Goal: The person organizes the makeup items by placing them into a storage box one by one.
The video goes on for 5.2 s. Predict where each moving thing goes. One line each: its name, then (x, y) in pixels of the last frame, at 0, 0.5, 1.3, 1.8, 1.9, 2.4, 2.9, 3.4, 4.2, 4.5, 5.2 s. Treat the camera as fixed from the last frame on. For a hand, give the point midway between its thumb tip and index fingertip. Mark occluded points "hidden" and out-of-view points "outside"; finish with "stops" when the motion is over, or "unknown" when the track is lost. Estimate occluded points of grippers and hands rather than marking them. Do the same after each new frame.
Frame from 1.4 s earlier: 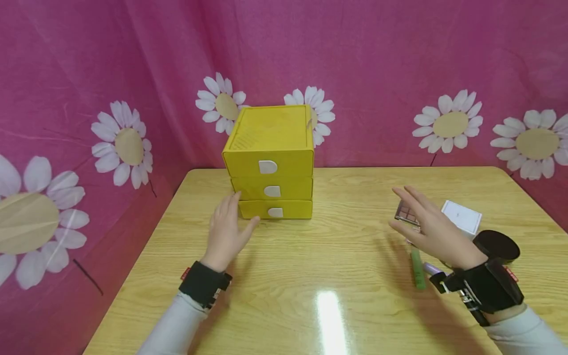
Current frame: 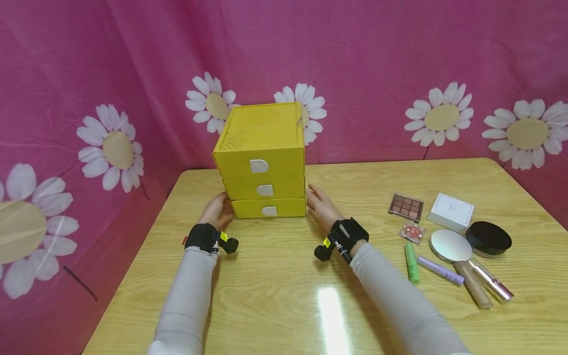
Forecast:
yellow three-drawer storage box: (262, 156) (262, 155) (267, 155) (281, 153) (284, 153) (298, 152) (312, 151) (321, 149) (330, 148) stops
yellow drawer with white handle: (259, 163) (259, 162) (265, 162) (280, 160) (283, 160) (297, 159) (312, 157) (322, 155) (332, 154) stops
left hand: (240, 190) (242, 193) (246, 192) (257, 191) (259, 192) (268, 190) (281, 189) (288, 188) (295, 187) stops

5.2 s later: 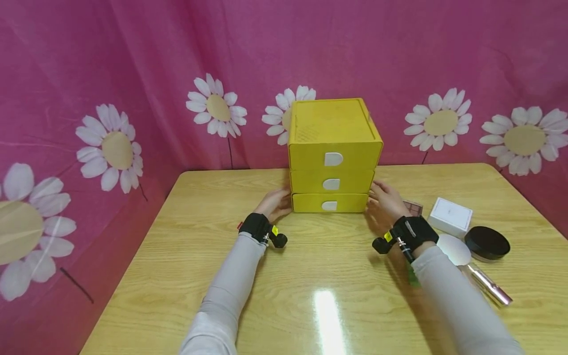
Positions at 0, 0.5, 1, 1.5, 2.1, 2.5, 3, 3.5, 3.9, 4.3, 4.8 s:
yellow three-drawer storage box: (334, 150) (332, 138) stops
yellow drawer with white handle: (335, 156) (335, 156) (335, 156) (335, 156) (335, 156) (336, 162) (339, 169) (340, 176) (342, 180) stops
right hand: (369, 180) (384, 161) (342, 163) (331, 159) (331, 158) (333, 163) (337, 178) (337, 193) (339, 204) (339, 208) (348, 202)

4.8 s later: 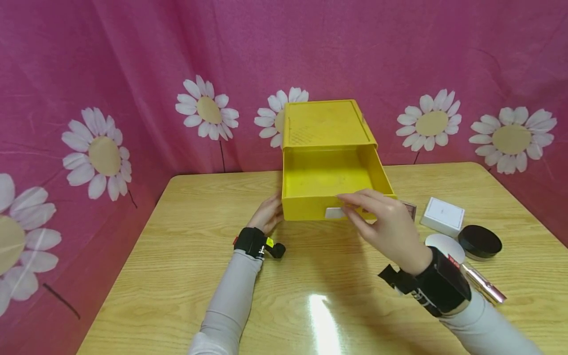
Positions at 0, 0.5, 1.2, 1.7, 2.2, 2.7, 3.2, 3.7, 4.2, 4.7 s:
round silver mirrored compact: (445, 248) (445, 248) (445, 248) (443, 248) (443, 248) (442, 244) (441, 220) (427, 173) (386, 148) (331, 155)
right hand: (344, 205) (412, 184) (423, 233) (424, 244) (426, 248) (428, 241) (426, 221) (412, 178) (373, 157) (325, 164)

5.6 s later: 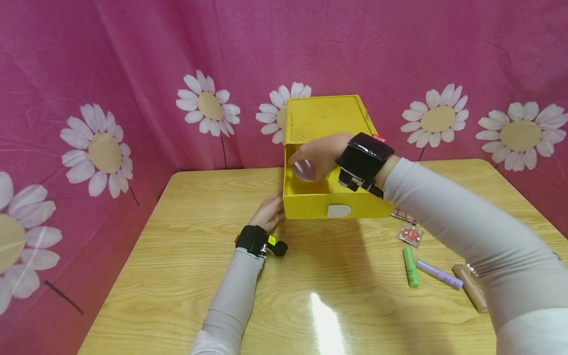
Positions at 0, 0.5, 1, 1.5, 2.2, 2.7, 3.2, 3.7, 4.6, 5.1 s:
right hand: (304, 175) (304, 170) (305, 172) (304, 173) (301, 170) (328, 162) (403, 140) (454, 169) (466, 228) unknown

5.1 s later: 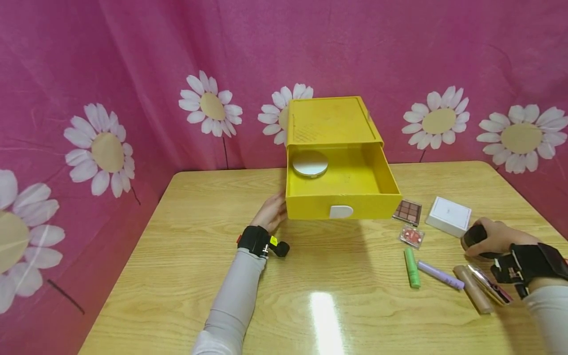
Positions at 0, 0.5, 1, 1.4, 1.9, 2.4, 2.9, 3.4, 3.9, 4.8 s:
round black-lidded powder jar: (484, 241) (484, 240) (467, 201) (451, 164) (395, 145) (356, 160) (323, 173) (311, 180) stops

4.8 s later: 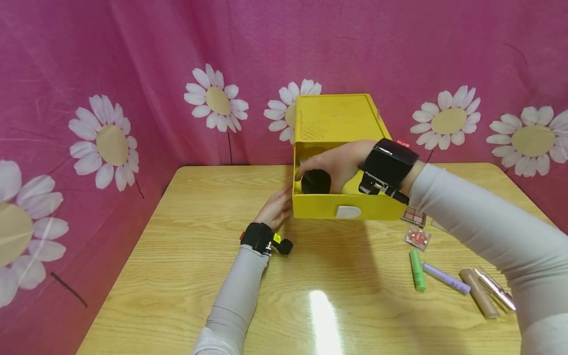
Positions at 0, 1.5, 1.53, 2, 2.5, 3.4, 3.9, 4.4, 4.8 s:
small white square box: (456, 221) (456, 221) (456, 221) (456, 221) (456, 221) (455, 219) (461, 194) (450, 149) (421, 134)
right hand: (315, 189) (438, 172) (438, 176) (439, 205) unknown

